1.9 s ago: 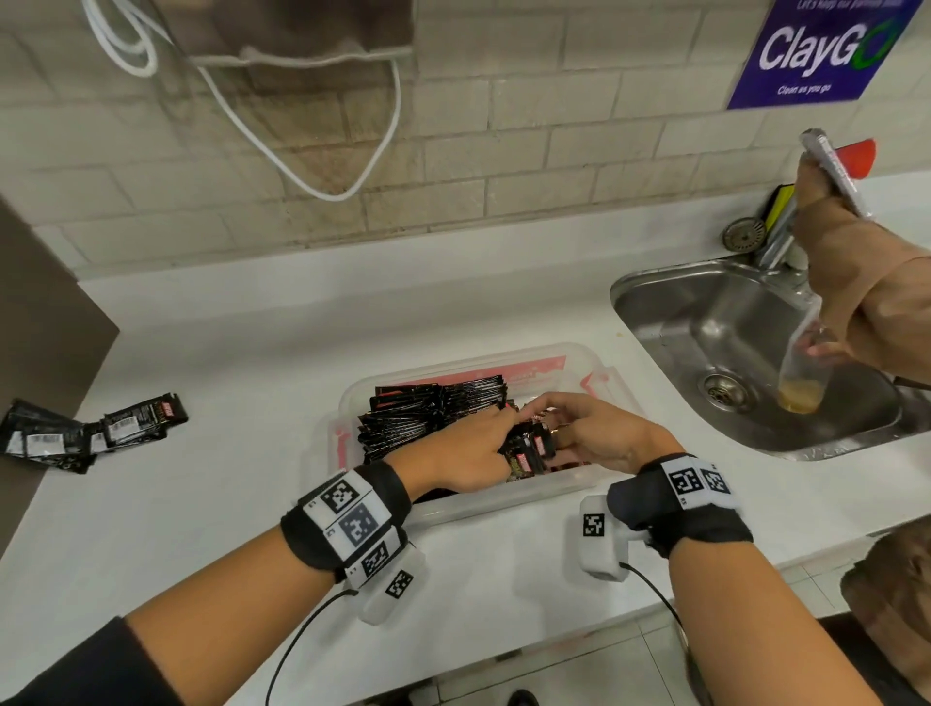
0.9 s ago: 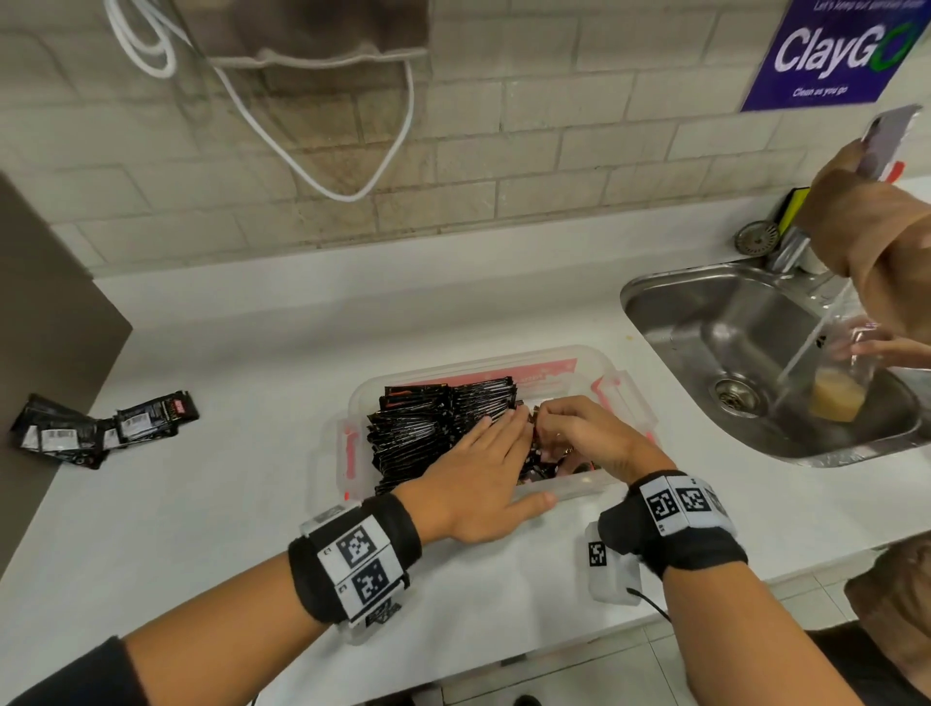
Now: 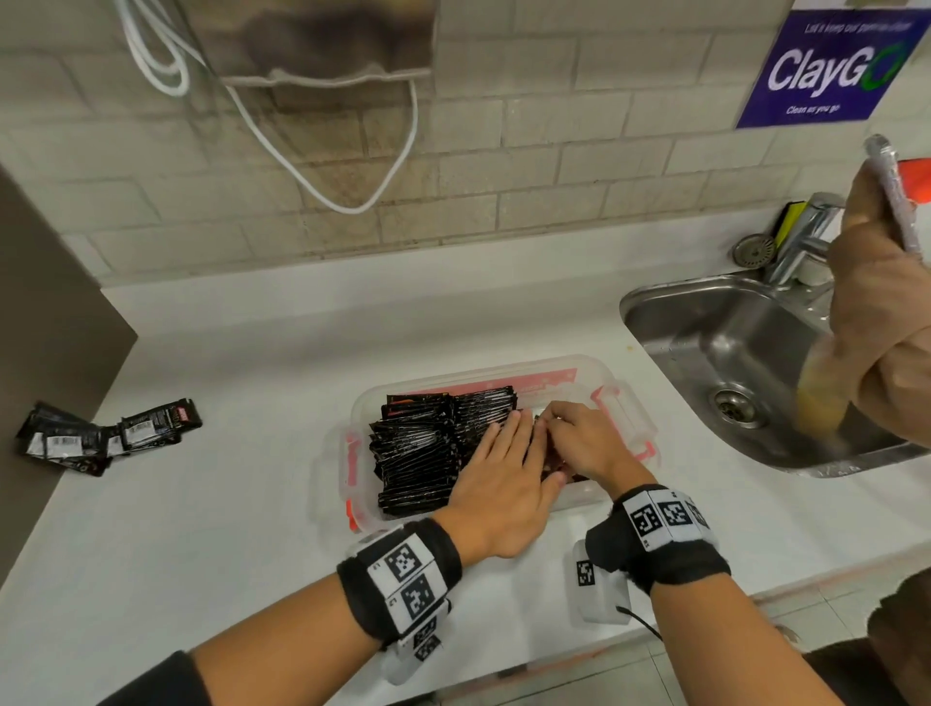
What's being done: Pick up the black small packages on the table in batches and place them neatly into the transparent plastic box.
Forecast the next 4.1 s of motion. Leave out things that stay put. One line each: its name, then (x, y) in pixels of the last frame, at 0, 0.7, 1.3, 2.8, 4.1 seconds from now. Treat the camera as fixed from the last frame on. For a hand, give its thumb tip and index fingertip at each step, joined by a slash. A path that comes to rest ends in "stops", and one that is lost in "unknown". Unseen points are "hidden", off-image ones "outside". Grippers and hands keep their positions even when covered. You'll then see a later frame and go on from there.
left hand: (559, 471)/(540, 419) (574, 473)/(526, 414) (535, 460)/(515, 406) (531, 451)/(506, 404) (441, 440)/(412, 389)
right hand: (553, 420)/(541, 436) (532, 371)/(498, 403) (538, 368)/(504, 398) (543, 360)/(504, 390) (507, 353)/(487, 368)

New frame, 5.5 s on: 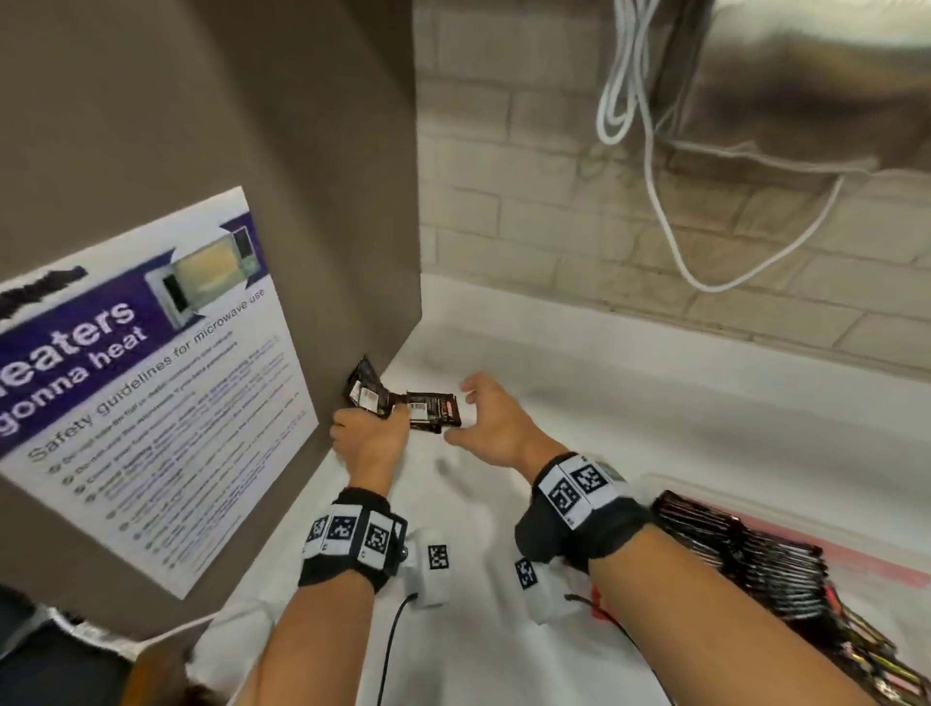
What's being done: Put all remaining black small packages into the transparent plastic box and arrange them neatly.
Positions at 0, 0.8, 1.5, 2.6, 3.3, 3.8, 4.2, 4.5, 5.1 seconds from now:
transparent plastic box with red clips: (793, 604) (793, 604) (793, 604) (793, 604) (793, 604) (793, 604) (766, 608) (752, 599) (669, 562)
pile of black and red sachets: (399, 403) (391, 396) (460, 343) (815, 499) (779, 536) (762, 560) (629, 516) stops
left hand: (400, 406)/(354, 419) (390, 396)/(370, 401) (456, 355)/(447, 314) (809, 553)/(792, 481) (722, 536)/(729, 498) (784, 601)/(732, 520) (745, 521)/(708, 488) (714, 502)/(681, 473) (637, 457)/(612, 437)
right hand: (446, 433)/(461, 389) (412, 431)/(424, 394) (472, 366)/(489, 335) (833, 457)/(780, 433) (790, 518)/(777, 505) (781, 551)/(753, 524) (930, 590)/outside (927, 630)/outside (791, 597)/(779, 528)

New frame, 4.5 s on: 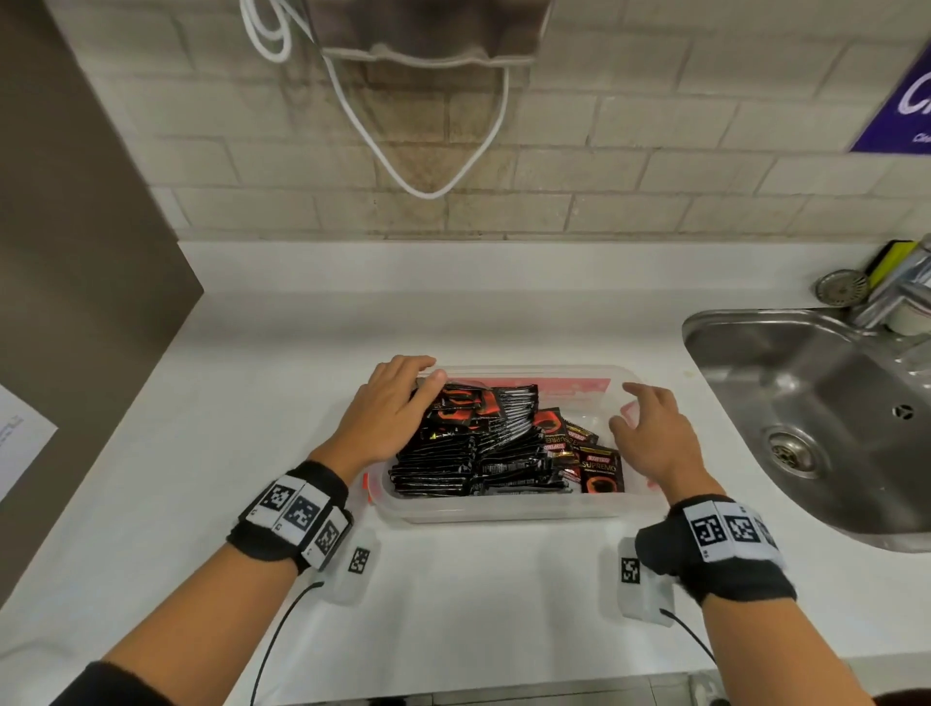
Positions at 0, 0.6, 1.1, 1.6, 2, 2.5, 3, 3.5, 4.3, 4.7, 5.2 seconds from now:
transparent plastic box with red clips: (515, 444) (437, 438) stops
small bunch of black sachets: (585, 457) (585, 457) (499, 443) (504, 426) (509, 425) (505, 427) (517, 405) (521, 387) (533, 389) (527, 392) (517, 389)
left hand: (439, 375)/(436, 362) (374, 357)/(370, 349) (513, 483)/(499, 428) (512, 484)/(488, 439) (512, 484)/(490, 439) (512, 484)/(487, 446) (524, 458)/(515, 456) (528, 453)/(529, 425) (513, 376)/(521, 380) (503, 420)/(506, 421) (497, 447)/(498, 432)
right hand: (616, 419)/(626, 389) (527, 430)/(516, 382) (506, 481)/(497, 413) (512, 456)/(504, 392) (522, 412)/(520, 390) (524, 425)/(514, 402) (519, 402)/(523, 376) (537, 390)/(528, 366) (524, 410)/(525, 374) (529, 406)/(528, 376) (530, 400)/(519, 349)

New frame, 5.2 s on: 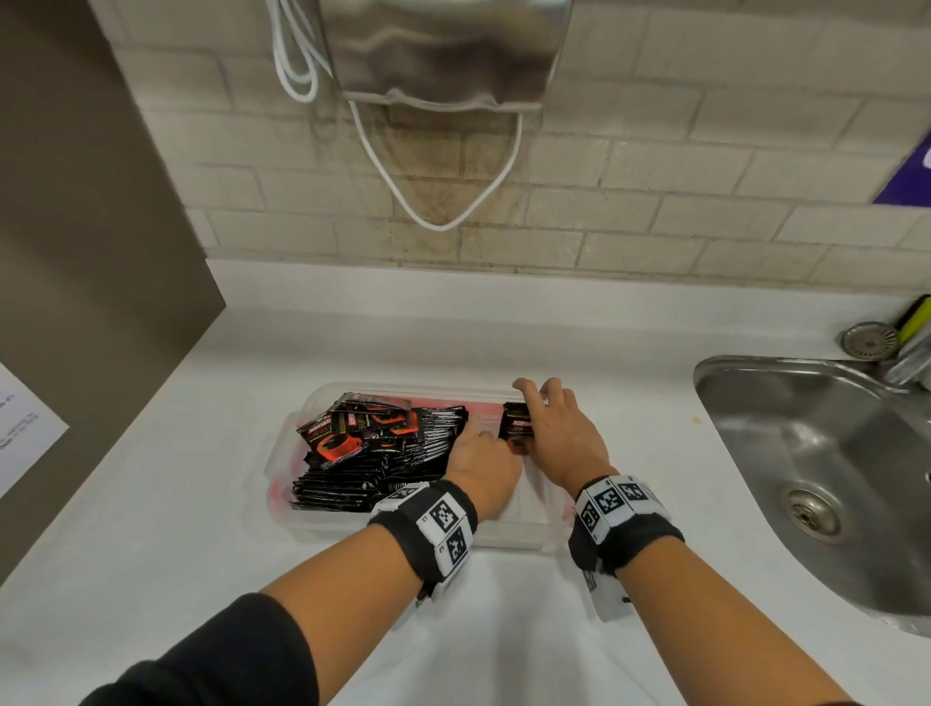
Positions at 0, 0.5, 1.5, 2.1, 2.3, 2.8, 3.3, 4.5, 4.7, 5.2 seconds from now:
handful of black and red sachets: hidden hidden hidden hidden hidden hidden hidden (379, 409) (377, 388) (425, 355)
left hand: (488, 480)/(492, 464) (495, 468)/(505, 459) (498, 392)/(506, 394) (488, 420)/(507, 410) (500, 412)/(515, 409) (500, 431)/(497, 409) (506, 435)/(498, 396) (360, 421)/(374, 399) (354, 392)/(373, 382) (402, 355)/(429, 346)
right hand: (526, 435)/(518, 382) (522, 437)/(522, 386) (531, 436)/(534, 406) (536, 424)/(536, 402) (513, 453)/(523, 391) (515, 441)/(523, 378) (510, 439)/(526, 376) (394, 456)/(406, 411) (381, 438)/(413, 400) (458, 335)/(438, 370)

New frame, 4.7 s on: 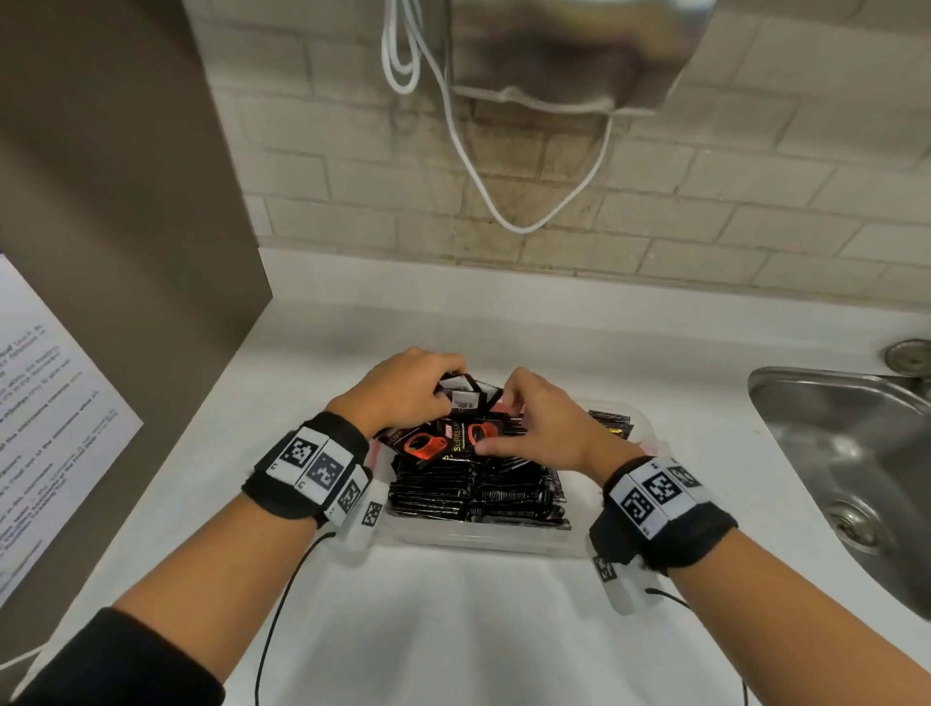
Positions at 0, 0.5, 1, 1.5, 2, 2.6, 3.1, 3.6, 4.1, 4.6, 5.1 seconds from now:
small bunch of black sachets: (611, 425) (611, 425) (611, 425) (611, 425) (611, 425) (621, 433) (606, 430) (604, 427) (621, 434) (616, 444) (616, 444)
handful of black and red sachets: (468, 395) (533, 365) (610, 394) (642, 373) (646, 397) (615, 432) (597, 433) (592, 433) (607, 441) hidden hidden
left hand: (444, 398)/(461, 388) (515, 365)/(545, 357) (601, 414)/(644, 366) (642, 356)/(642, 345) (644, 395)/(646, 379) (603, 446)/(596, 413) (603, 442)/(582, 418) (597, 450)/(579, 431) (607, 424)/(566, 387) (454, 426)/(456, 386) (416, 464)/(420, 413)
right hand: (477, 447)/(506, 408) (570, 347)/(537, 379) (616, 393)/(602, 368) (630, 392)/(621, 373) (644, 401)/(641, 389) (622, 443)/(630, 423) (592, 459)/(604, 388) (600, 453)/(606, 388) (596, 463)/(614, 379) (489, 447)/(479, 393) (445, 468)/(443, 409)

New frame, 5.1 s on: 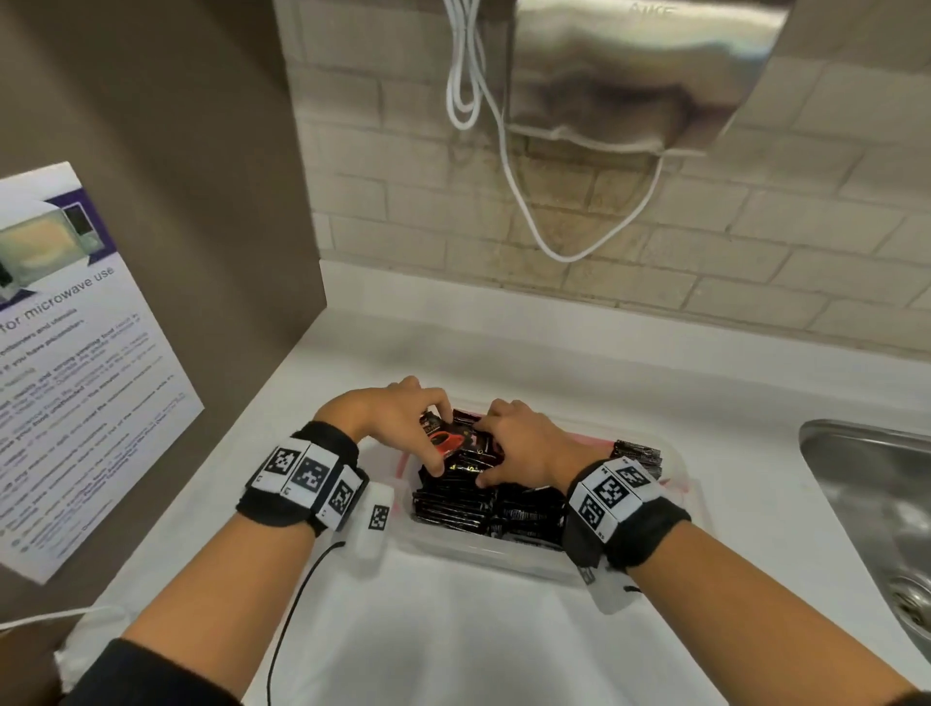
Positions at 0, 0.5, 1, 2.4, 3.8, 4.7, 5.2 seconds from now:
small bunch of black sachets: (637, 457) (637, 457) (637, 457) (637, 457) (647, 487) (665, 494) (650, 486)
pile of black and red sachets: (460, 440) (454, 406) (531, 383) (631, 399) (602, 417) (633, 494) (621, 499)
left hand: (441, 474)/(450, 426) (452, 422)/(439, 390) (487, 324)/(461, 348) (638, 398)/(637, 356) (606, 399)/(612, 400) (639, 495)/(641, 459) (621, 495)/(630, 464)
right hand: (469, 483)/(473, 425) (487, 443)/(481, 423) (548, 405)/(536, 378) (618, 398)/(595, 399) (653, 483)/(650, 464) (639, 504)/(650, 438) (631, 502)/(646, 467)

